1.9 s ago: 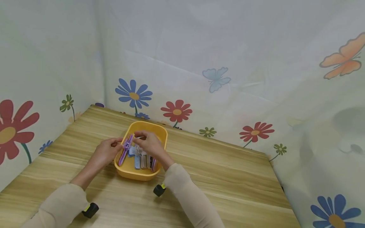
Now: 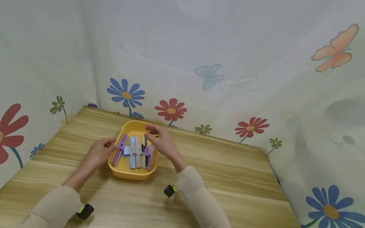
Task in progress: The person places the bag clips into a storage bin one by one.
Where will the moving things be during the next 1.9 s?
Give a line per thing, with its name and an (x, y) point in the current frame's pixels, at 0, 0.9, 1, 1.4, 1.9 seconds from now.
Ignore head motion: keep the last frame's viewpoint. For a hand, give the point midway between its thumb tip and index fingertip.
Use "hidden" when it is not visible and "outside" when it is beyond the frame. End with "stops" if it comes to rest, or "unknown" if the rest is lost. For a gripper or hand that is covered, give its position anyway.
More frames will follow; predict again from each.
right hand: (142, 130) (164, 132) (166, 132) (175, 134) (188, 137)

